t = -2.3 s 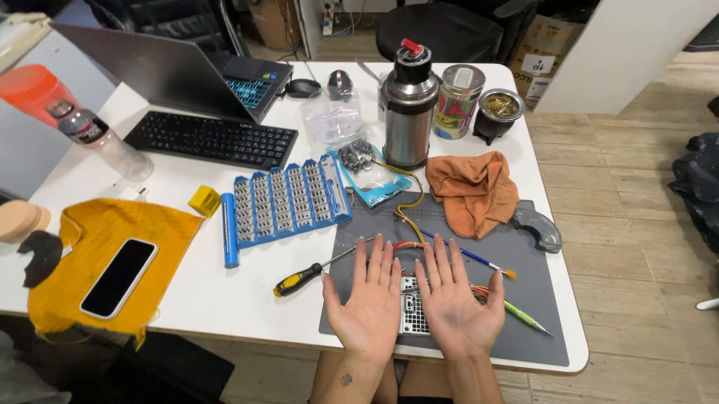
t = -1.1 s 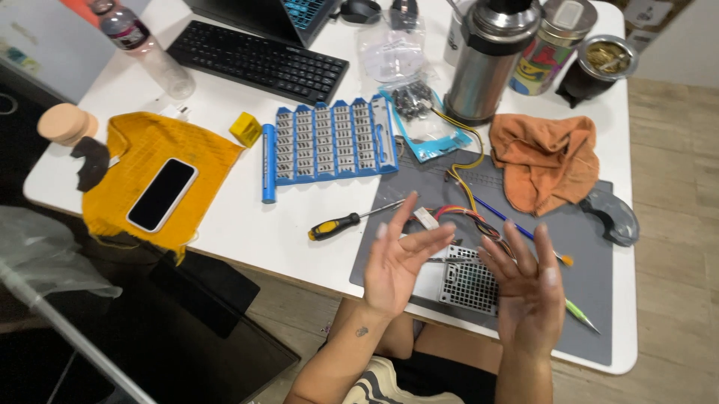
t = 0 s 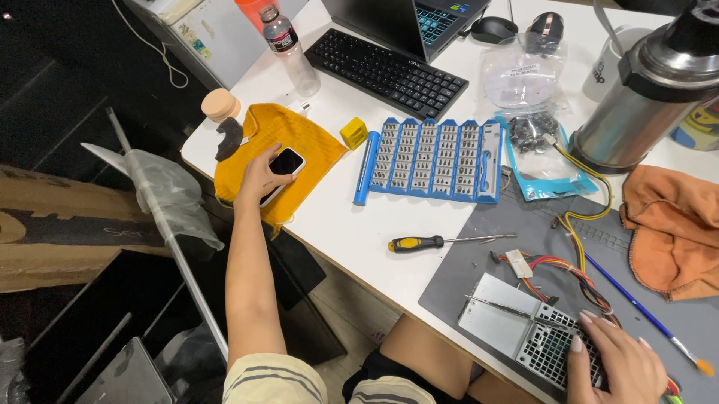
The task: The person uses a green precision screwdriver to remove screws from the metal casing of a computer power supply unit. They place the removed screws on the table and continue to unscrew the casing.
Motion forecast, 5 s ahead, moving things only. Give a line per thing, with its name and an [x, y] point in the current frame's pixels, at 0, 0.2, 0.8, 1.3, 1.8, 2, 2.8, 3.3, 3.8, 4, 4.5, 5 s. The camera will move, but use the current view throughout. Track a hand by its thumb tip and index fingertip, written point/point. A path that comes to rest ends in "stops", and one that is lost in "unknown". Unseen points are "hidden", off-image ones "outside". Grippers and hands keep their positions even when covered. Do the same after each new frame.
green precision screwdriver: outside outside outside outside outside outside outside [673, 311] [667, 319] stops
metal tweezers: [517, 313] [517, 313] [517, 313] [517, 313] [517, 313] [517, 313] [450, 265] [439, 273] [455, 264] [457, 264] [462, 251] [460, 256]
blue paintbrush: [643, 311] [643, 311] [643, 311] [643, 311] [643, 311] [643, 311] [643, 311] [643, 311] [631, 304] [644, 317] [644, 326] [645, 329]
left hand: [295, 177]/[280, 143] [293, 178]/[274, 140] [462, 271]/[473, 261] [437, 274]/[447, 266] [445, 236]/[458, 227] [493, 283]/[492, 274] [433, 275]/[431, 272] [429, 283]/[427, 282] [448, 273]/[445, 272] [451, 273]/[448, 266] [461, 264]/[464, 257] [490, 261]/[483, 254]
right hand: [581, 337]/[583, 316] [582, 341]/[583, 319] [646, 376]/[650, 358] outside/[682, 403] outside/[675, 398] outside outside [676, 322]/[675, 307] [664, 350]/[671, 341] [678, 368]/[691, 368] [681, 381]/[693, 381] [667, 380]/[679, 376]

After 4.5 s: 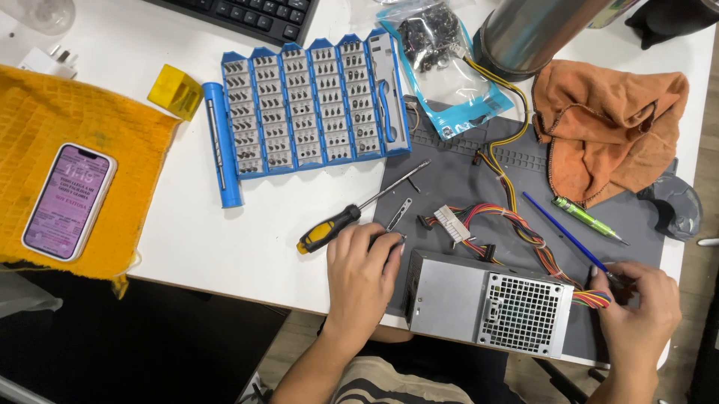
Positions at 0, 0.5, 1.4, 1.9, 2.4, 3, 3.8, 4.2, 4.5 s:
metal tweezers: [391, 226] [389, 230] [384, 237] [384, 237] [384, 237] [384, 237] [378, 246] [333, 283] outside
left hand: [396, 247]/[397, 239] [427, 234]/[417, 226] [466, 237]/[472, 246] [463, 233]/[465, 241] [499, 302]/[496, 306] outside [384, 264]/[371, 257] [348, 300]/[339, 280] outside/[480, 397]
right hand: [601, 274]/[611, 273] [590, 277]/[600, 272] [589, 277]/[604, 269] [595, 274]/[605, 271] [599, 277]/[613, 273] outside [600, 373]/[608, 373] [607, 369]/[612, 366] [603, 364]/[607, 364]

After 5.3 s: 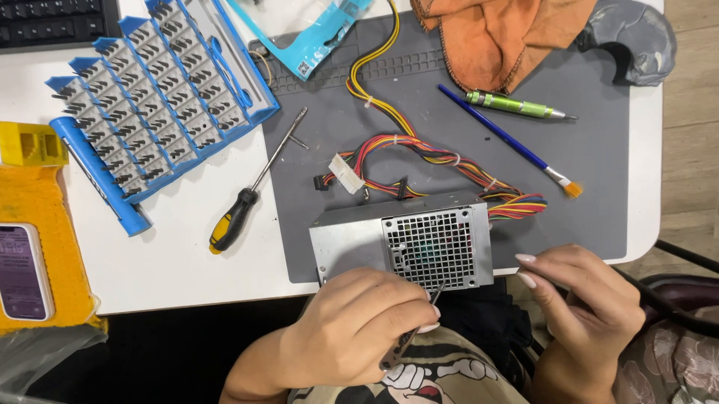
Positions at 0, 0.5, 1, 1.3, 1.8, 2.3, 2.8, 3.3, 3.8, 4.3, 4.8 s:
metal tweezers: [411, 330] [439, 342] [464, 350] [424, 333] [409, 330] [412, 330] [405, 328] [413, 334] [446, 346] [444, 335] [434, 321]
left hand: [407, 313]/[428, 313] [440, 312]/[449, 311] [458, 311]/[467, 314] [445, 309]/[453, 308] [423, 304]/[440, 303] [416, 304]/[438, 305] [414, 299]/[430, 305] [412, 304]/[437, 307] [437, 305]/[451, 313] [442, 282]/[458, 298] [435, 283]/[454, 296]
right hand: [524, 268]/[527, 261] [522, 273]/[527, 265] [523, 283]/[525, 279] [526, 285]/[529, 279] [504, 285]/[507, 275] [505, 282]/[523, 280] [503, 287]/[516, 287] [502, 291]/[511, 288] [507, 291]/[512, 290] [512, 291]/[521, 292] [505, 293]/[511, 293]

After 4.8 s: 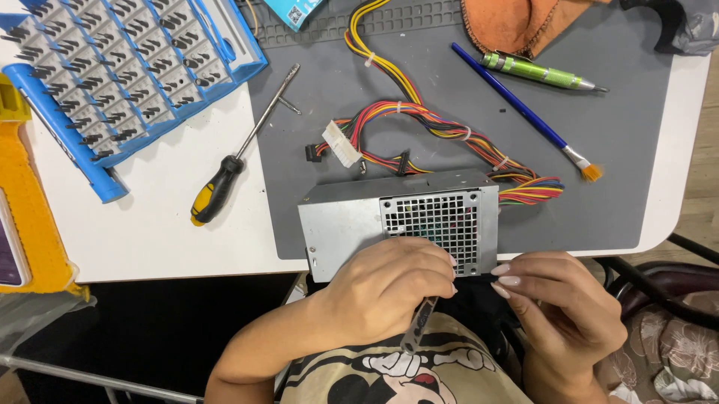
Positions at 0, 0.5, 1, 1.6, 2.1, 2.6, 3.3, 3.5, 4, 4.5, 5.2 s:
green precision screwdriver: [543, 74] [543, 74] [543, 74] [543, 74] [543, 74] [543, 74] [536, 74] [540, 83] [583, 344] [561, 352] [563, 342]
metal tweezers: [425, 312] [444, 319] [449, 319] [450, 319] [453, 312] [448, 309] [444, 296] [445, 295] [455, 301] [462, 299] [473, 292]
right hand: [503, 285]/[509, 284] [493, 283]/[506, 279] [475, 277]/[486, 275] [475, 279]/[481, 281] [477, 279]/[478, 272] [474, 281]/[476, 276] [551, 100]/[564, 65] [549, 101]/[565, 84] [538, 322]/[577, 320] [524, 327]/[561, 334] [503, 301]/[533, 307]

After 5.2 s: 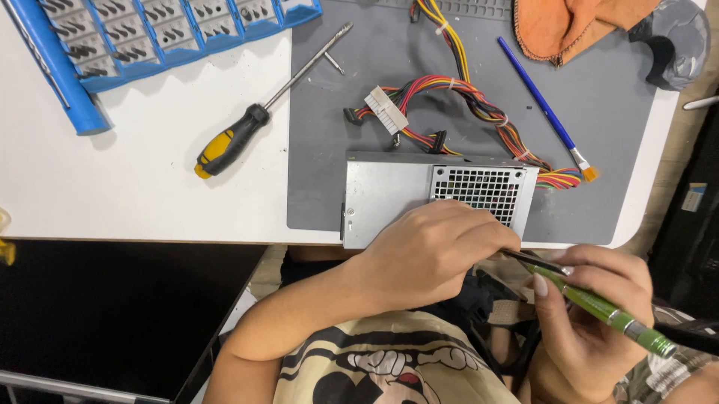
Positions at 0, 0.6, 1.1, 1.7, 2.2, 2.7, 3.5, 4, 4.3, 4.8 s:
green precision screwdriver: [599, 306] [590, 300] [589, 311] [634, 299] [660, 304] [652, 305] [651, 309] [656, 308] [651, 304] [626, 307]
metal tweezers: [526, 258] [535, 261] [513, 248] [495, 266] [489, 280] [488, 297] [486, 287] [467, 268] [464, 280] [464, 274]
left hand: [461, 242]/[512, 245] [459, 243]/[510, 246] [480, 238]/[498, 243] [470, 246]/[508, 249] [512, 259]/[514, 250] [519, 283]/[515, 275] [488, 252]/[503, 268] [486, 245]/[498, 254] [482, 248]/[502, 259] [472, 256]/[493, 257]
right hand: [538, 272]/[571, 276] [528, 267]/[565, 274] [533, 290]/[540, 287] [541, 279]/[547, 278] [552, 281]/[555, 277] [548, 281]/[553, 276] [548, 284]/[552, 277] [547, 281]/[549, 271] [551, 279]/[550, 273] [544, 285]/[546, 277]

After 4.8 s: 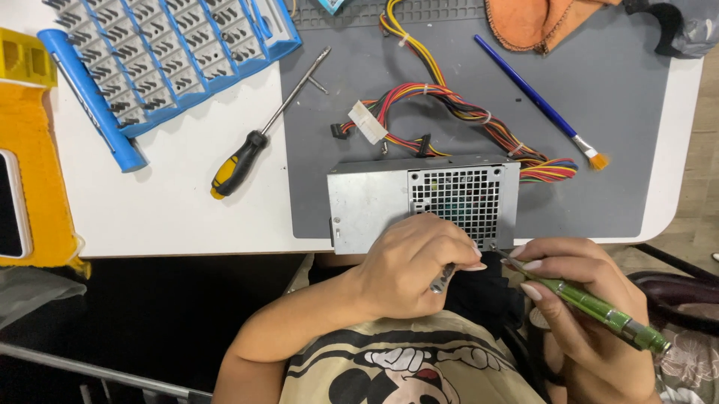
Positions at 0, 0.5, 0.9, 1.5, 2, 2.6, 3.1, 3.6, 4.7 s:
green precision screwdriver: [591, 305] [587, 305] [600, 300] [593, 297] [612, 301] [594, 292] [598, 310] [608, 304] [619, 298]
metal tweezers: [445, 276] [460, 278] [473, 273] [478, 271] [488, 267] [481, 266] [484, 261] [468, 254] [478, 277]
left hand: [454, 258]/[471, 258] [454, 250]/[472, 260] [447, 245]/[468, 259] [450, 246]/[460, 259] [451, 245]/[460, 256] [441, 243]/[450, 258] [448, 252]/[456, 256] [457, 251]/[461, 256] [457, 231]/[486, 259]
right hand: [532, 285]/[533, 276] [521, 271]/[564, 272] [556, 294]/[553, 266] [541, 265]/[572, 281] [553, 274]/[592, 274] [545, 288]/[543, 252] [546, 263]/[586, 280] [561, 268]/[577, 282] [575, 272]/[580, 268]

